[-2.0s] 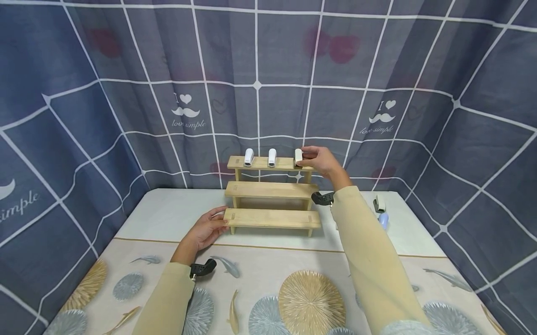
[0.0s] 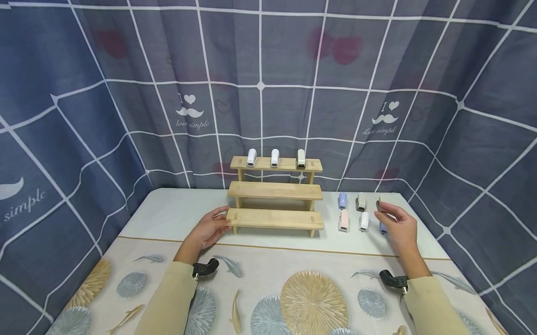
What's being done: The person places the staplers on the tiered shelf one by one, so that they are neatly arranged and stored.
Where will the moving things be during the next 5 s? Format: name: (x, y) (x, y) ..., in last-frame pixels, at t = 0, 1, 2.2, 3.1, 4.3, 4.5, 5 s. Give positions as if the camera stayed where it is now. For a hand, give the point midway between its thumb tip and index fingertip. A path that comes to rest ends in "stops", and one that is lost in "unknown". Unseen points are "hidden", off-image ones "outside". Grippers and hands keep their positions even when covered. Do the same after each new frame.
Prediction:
blue mini stapler: (383, 228) (385, 224) (384, 223) (384, 222) (367, 223) (362, 225) (346, 228)
right hand: (380, 210) (385, 219) (384, 221) (383, 221) (367, 226) (361, 226) (345, 229)

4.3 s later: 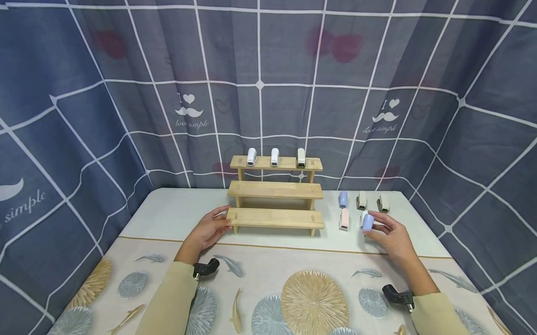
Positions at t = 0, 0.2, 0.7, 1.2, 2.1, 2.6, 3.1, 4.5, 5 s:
blue mini stapler: (368, 222) (362, 224) (347, 227) (330, 229) (295, 220) (276, 205) (259, 190) (248, 183) (248, 183)
right hand: (368, 225) (362, 225) (345, 228) (329, 230) (294, 221) (274, 205) (255, 189) (245, 182) (251, 184)

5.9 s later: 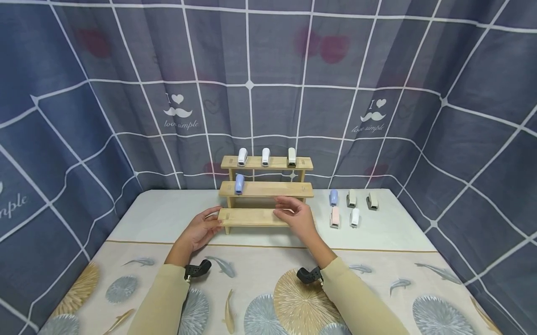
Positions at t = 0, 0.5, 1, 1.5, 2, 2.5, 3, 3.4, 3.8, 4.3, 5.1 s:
white mini stapler: (355, 218) (355, 218) (355, 218) (355, 218) (355, 217) (355, 216) (354, 216) (353, 216) (352, 217) (350, 219) (329, 215)
right hand: (273, 206) (309, 210) (341, 211) (356, 212) (355, 214) (355, 216) (353, 217) (351, 217) (352, 216) (349, 219) (328, 216)

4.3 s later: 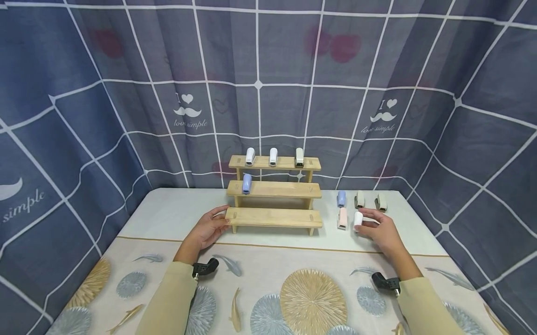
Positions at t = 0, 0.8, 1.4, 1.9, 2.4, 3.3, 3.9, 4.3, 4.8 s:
white mini stapler: (358, 221) (336, 217) (316, 212) (296, 204) (279, 192) (273, 184) stops
right hand: (357, 220) (335, 217) (315, 213) (294, 204) (276, 192) (269, 184) (270, 184) (273, 184) (288, 190)

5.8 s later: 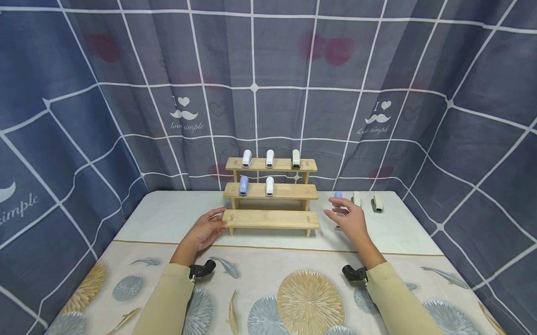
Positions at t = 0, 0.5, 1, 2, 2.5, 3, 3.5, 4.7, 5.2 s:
pink mini stapler: (340, 218) (340, 218) (339, 219) (339, 218) (339, 218) (338, 217) (336, 218) (310, 202) (301, 190)
right hand: (327, 207) (337, 211) (338, 215) (337, 216) (337, 218) (335, 217) (334, 218) (307, 203) (298, 191)

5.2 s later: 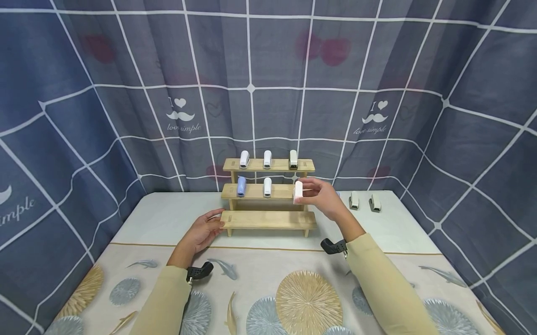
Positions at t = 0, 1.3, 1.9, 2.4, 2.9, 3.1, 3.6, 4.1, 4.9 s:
right hand: (295, 191) (291, 186) (302, 186) (330, 195) (356, 203) (365, 202) (375, 201) stops

